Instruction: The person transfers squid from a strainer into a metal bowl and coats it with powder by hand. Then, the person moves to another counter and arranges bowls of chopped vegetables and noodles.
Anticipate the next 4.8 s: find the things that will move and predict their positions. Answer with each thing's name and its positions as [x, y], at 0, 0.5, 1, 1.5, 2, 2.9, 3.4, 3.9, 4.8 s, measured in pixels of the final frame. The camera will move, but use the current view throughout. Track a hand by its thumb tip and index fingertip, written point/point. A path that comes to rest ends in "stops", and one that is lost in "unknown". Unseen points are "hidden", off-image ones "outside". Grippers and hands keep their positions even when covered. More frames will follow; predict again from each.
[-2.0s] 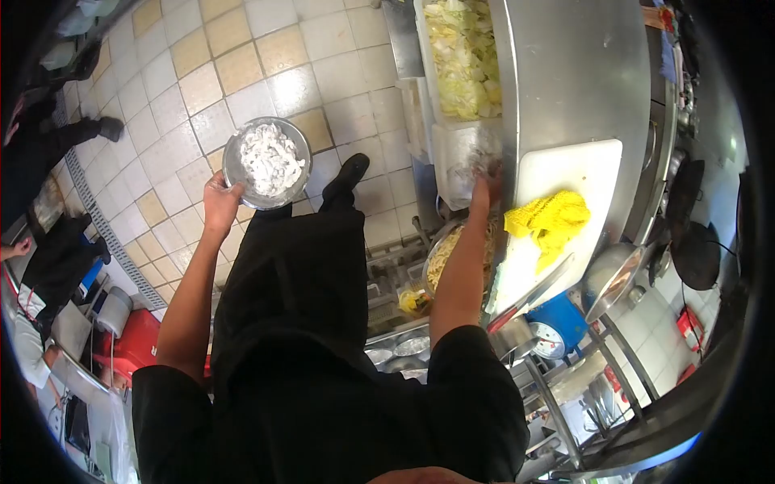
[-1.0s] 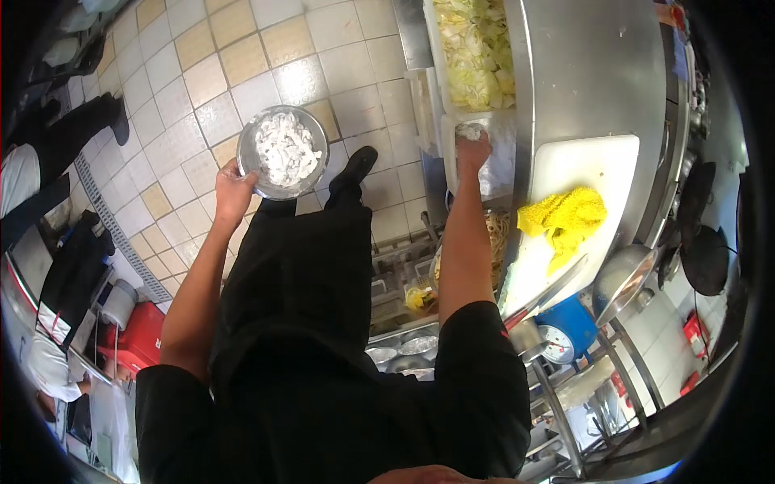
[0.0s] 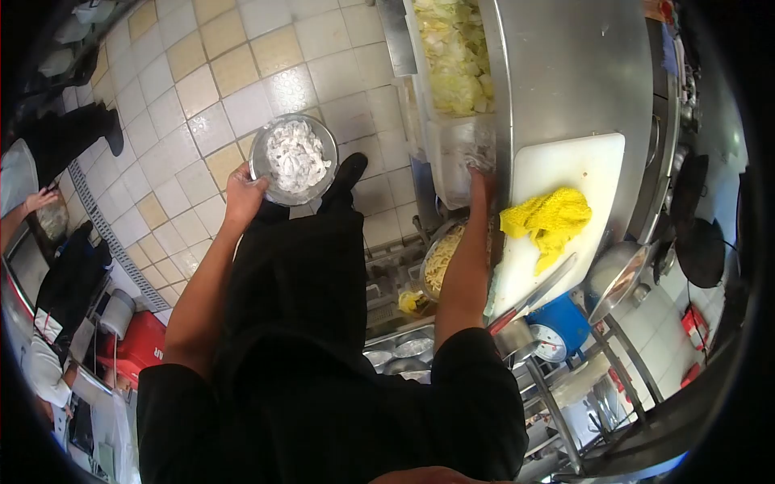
metal bowl of floured squid: [294, 159] [306, 160] [320, 161] [376, 157] [383, 160] [371, 170] [401, 168] [397, 160] [390, 157]
handful of floured squid pieces: [477, 160] [466, 148] [459, 138] [475, 184] [472, 162] [474, 178] [441, 187] [395, 156] hidden
left hand: [265, 177]/[269, 168] [278, 177]/[281, 167] [295, 175]/[295, 167] [351, 166]/[351, 159] [361, 168]/[363, 164] [349, 179]/[351, 174] [381, 175]/[382, 168] [373, 165]/[379, 155] [363, 163]/[372, 150]
right hand: [472, 164]/[488, 166] [457, 150]/[475, 147] [447, 142]/[470, 139] [481, 181]/[488, 182] [484, 170]/[489, 171] [489, 180]/[496, 175] [456, 193]/[455, 180] [419, 185]/[428, 164] [463, 154]/[472, 146]

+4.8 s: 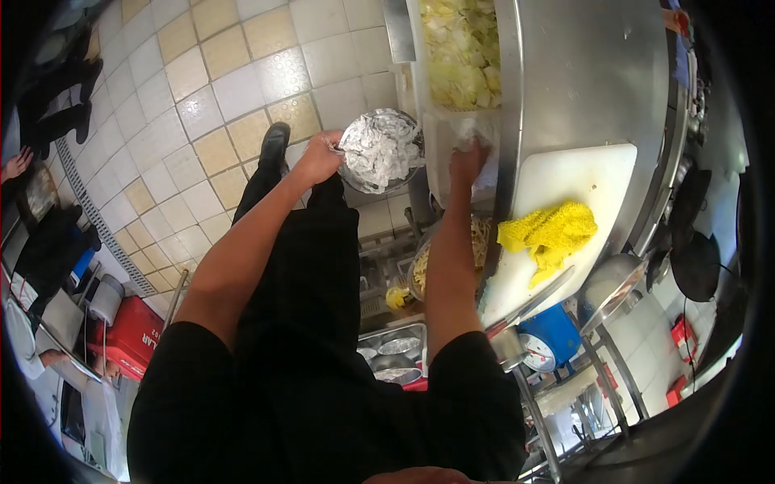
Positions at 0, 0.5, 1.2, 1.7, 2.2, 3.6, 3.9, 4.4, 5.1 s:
metal bowl of floured squid: [380, 151] [331, 143] hidden hidden hidden hidden hidden hidden hidden
left hand: [350, 157]/[361, 143] [296, 155]/[304, 141] [81, 62]/[88, 41] unknown
right hand: [461, 150]/[471, 142] [373, 182]/[384, 141] unknown

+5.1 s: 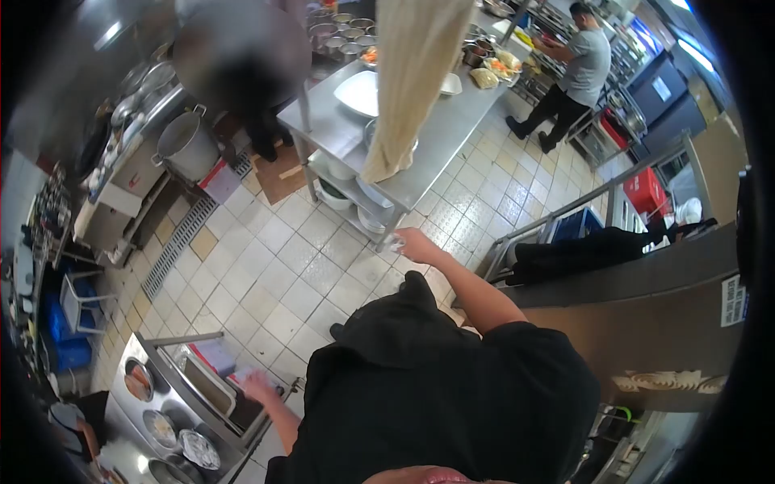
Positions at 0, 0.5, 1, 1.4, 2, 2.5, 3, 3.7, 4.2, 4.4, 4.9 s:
empty steel bowl: [402, 136] [402, 136] [410, 139] [451, 113] [486, 38] [479, 27] stops
left hand: [244, 377]/[249, 372] [435, 196]/[425, 176] [434, 163]/[429, 152] [461, 123]/[458, 122] [501, 46]/[496, 43] [491, 27]/[486, 25] [514, 18]/[506, 16] outside outside outside [509, 42]/[503, 44]
right hand: [395, 250]/[391, 240] [523, 215]/[521, 210] [538, 206]/[535, 202] [549, 160]/[547, 157] [569, 143]/[567, 141] [573, 126]/[572, 124] [552, 102]/[551, 101] [561, 105]/[558, 105] [578, 125]/[576, 125] [580, 127]/[577, 127] [572, 120]/[569, 120]

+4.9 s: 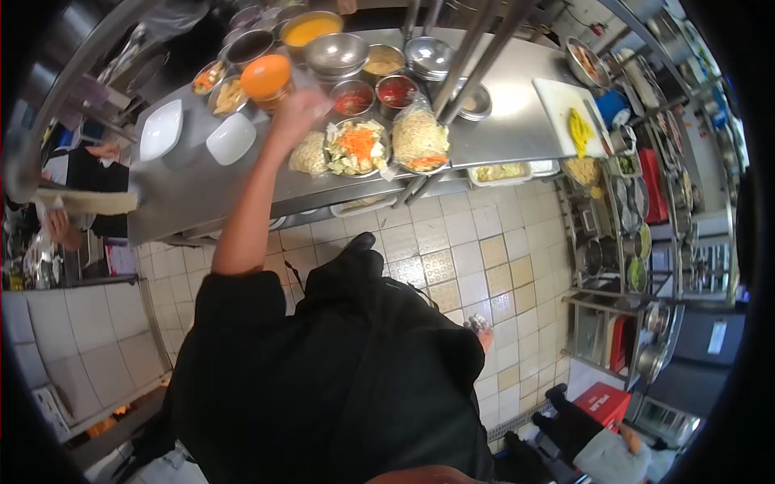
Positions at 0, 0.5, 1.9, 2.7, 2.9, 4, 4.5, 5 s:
small bag of noodles: [309, 154] [313, 148] [288, 169] stops
left hand: [326, 105]/[325, 105] [319, 164]/[306, 133] [420, 135]/[433, 112] [421, 152]/[446, 144] [421, 149]/[442, 145] [420, 139]/[443, 139] [419, 142]/[452, 131] [361, 165]/[383, 140]
right hand: [476, 322]/[477, 316] [464, 248]/[465, 244] [463, 268]/[461, 264] [460, 273]/[460, 267] [458, 278]/[457, 271] [454, 286]/[454, 279] [453, 285]/[453, 279] [454, 279]/[454, 274]

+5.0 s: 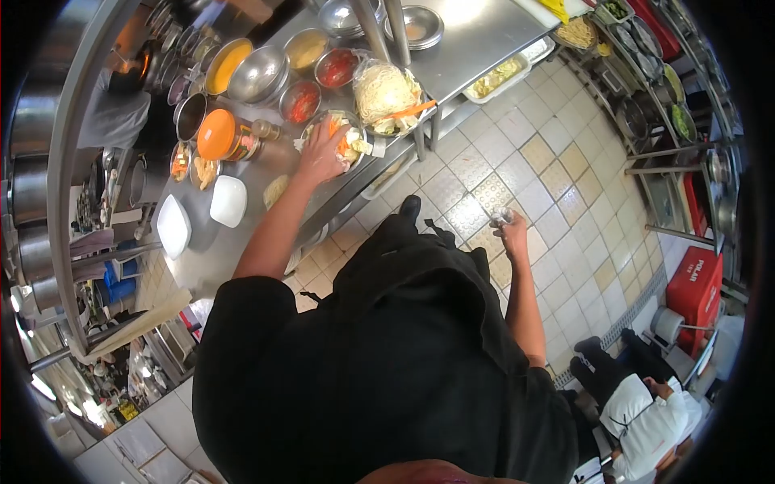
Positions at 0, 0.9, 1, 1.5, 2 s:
left hand: [343, 160]/[348, 126] [334, 148]/[334, 122] [336, 145]/[330, 118] [327, 177]/[322, 180] [320, 190]/[319, 186]
right hand: [497, 220]/[495, 214] [503, 223]/[500, 215] [503, 222]/[500, 214] [493, 217]/[492, 213] [483, 233]/[480, 224]

